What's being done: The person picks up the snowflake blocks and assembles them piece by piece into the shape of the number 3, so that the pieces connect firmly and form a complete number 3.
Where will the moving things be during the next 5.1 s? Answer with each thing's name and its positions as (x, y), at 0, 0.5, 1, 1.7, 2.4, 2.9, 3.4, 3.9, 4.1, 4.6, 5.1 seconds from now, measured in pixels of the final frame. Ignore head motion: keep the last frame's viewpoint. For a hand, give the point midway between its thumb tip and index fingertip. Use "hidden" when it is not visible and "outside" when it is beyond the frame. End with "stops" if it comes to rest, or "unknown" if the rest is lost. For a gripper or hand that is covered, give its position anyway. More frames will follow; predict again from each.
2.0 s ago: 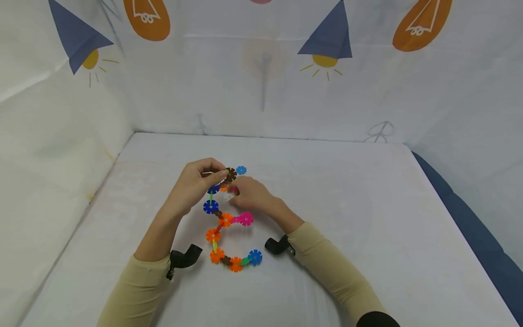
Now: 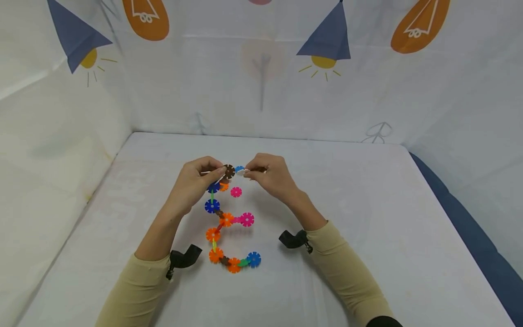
multicolored snowflake block chain: (227, 219) (230, 220) (230, 220) (231, 224) (235, 227) (240, 228) (246, 224) (252, 223) (250, 224) stops
white snowflake block: (244, 171) (240, 170) (240, 172) (241, 174) (245, 177) (250, 178) (255, 174) (254, 172) (250, 172) (248, 172) (245, 171)
left hand: (224, 170) (226, 169) (228, 170) (228, 174) (234, 177) (241, 177) (244, 172) (244, 172) (241, 173) (236, 173) (234, 171)
right hand: (243, 174) (242, 174) (245, 177) (247, 179) (253, 183) (257, 184) (259, 175) (257, 172) (255, 174) (241, 191) (233, 195)

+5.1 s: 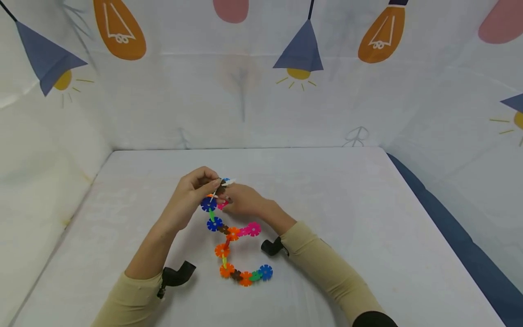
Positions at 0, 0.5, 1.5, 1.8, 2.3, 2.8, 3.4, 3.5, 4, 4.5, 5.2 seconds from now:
pink snowflake block: (222, 204) (227, 208) (238, 197) (239, 191) (244, 181) (245, 179) (241, 183) (241, 183) (237, 184) (238, 180) (232, 183)
right hand: (219, 207) (225, 213) (235, 199) (239, 195) (244, 182) (246, 180) (241, 184) (241, 184) (238, 185) (238, 180) (234, 182)

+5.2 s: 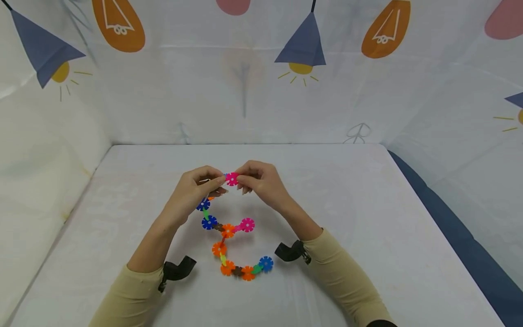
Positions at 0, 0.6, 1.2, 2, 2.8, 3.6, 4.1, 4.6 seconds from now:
white snowflake block: (223, 181) (214, 186) (204, 190) (203, 191) hidden hidden hidden hidden
pink snowflake block: (232, 179) (228, 180) (214, 183) stops
light blue snowflake block: (227, 177) (227, 177) (227, 177) (227, 177) (224, 189) (232, 191) (237, 187) (230, 188)
left hand: (223, 179) (222, 181) (208, 186) (206, 186) (207, 186) stops
right hand: (234, 178) (235, 177) (237, 185) (226, 179) (225, 188) (234, 191) (238, 188) (234, 192)

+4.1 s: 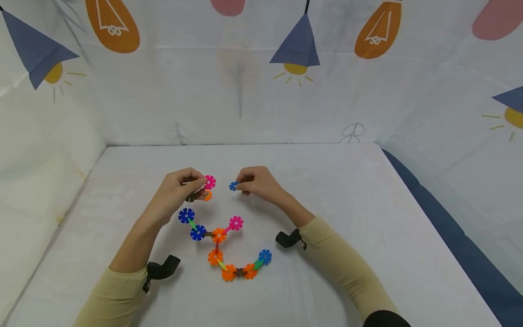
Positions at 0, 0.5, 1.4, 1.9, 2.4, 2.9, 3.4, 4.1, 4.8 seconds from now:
pink snowflake block: (209, 182) (211, 182) (215, 183) (214, 179) (216, 181) (215, 183) (208, 182) (196, 186) (192, 195)
light blue snowflake block: (234, 186) (228, 187) (224, 184) (222, 180) (223, 181) (222, 182) (216, 181) (207, 183) (202, 193)
left hand: (205, 182) (206, 183) (209, 183) (209, 179) (211, 181) (210, 182) (206, 181) (197, 182) (192, 193)
right hand: (235, 188) (231, 191) (224, 190) (229, 187) (231, 189) (227, 189) (218, 186) (217, 190) (214, 197)

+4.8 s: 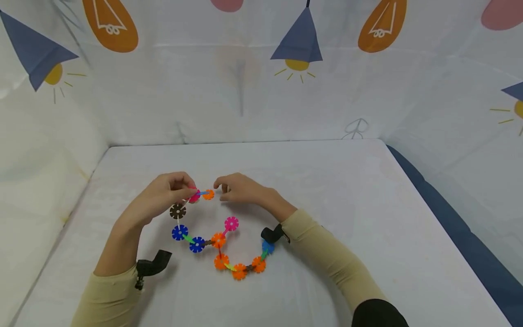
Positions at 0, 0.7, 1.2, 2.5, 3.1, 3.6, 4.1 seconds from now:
pink snowflake block: (194, 195) (188, 201) (191, 203) (199, 196) (202, 196) (205, 196) (208, 195)
light blue snowflake block: (203, 193) (198, 198) (201, 200) (211, 195) (213, 194) (216, 194) (217, 193)
orange snowflake block: (209, 194) (209, 195) (218, 202) (234, 199) (233, 196) (228, 197) (228, 195)
left hand: (193, 193) (187, 200) (190, 201) (202, 194) (205, 192) (209, 193) (211, 192)
right hand: (216, 196) (208, 202) (217, 205) (235, 201) (232, 198) (227, 198) (228, 196)

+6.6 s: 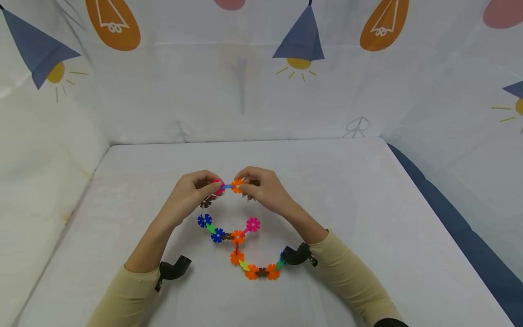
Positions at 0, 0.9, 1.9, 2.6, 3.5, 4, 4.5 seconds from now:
multicolored snowflake block chain: (238, 237) (235, 227) (231, 202) (243, 195) (264, 187) (276, 190) (279, 193)
white snowflake block: (211, 196) (202, 188) (188, 177) (194, 172) (247, 161) (259, 165) (261, 166)
pink snowflake block: (219, 188) (211, 178) (192, 167) (196, 163) (244, 168) (254, 169) (255, 169)
light blue snowflake block: (228, 186) (220, 177) (200, 160) (203, 159) (242, 175) (250, 173) (251, 173)
orange snowflake block: (237, 186) (229, 175) (209, 157) (210, 157) (241, 184) (247, 180) (249, 179)
left hand: (221, 185) (208, 177) (187, 164) (190, 161) (222, 183) (228, 191) (233, 202)
right hand: (237, 185) (246, 183) (225, 216) (237, 198) (270, 182) (281, 186) (288, 199)

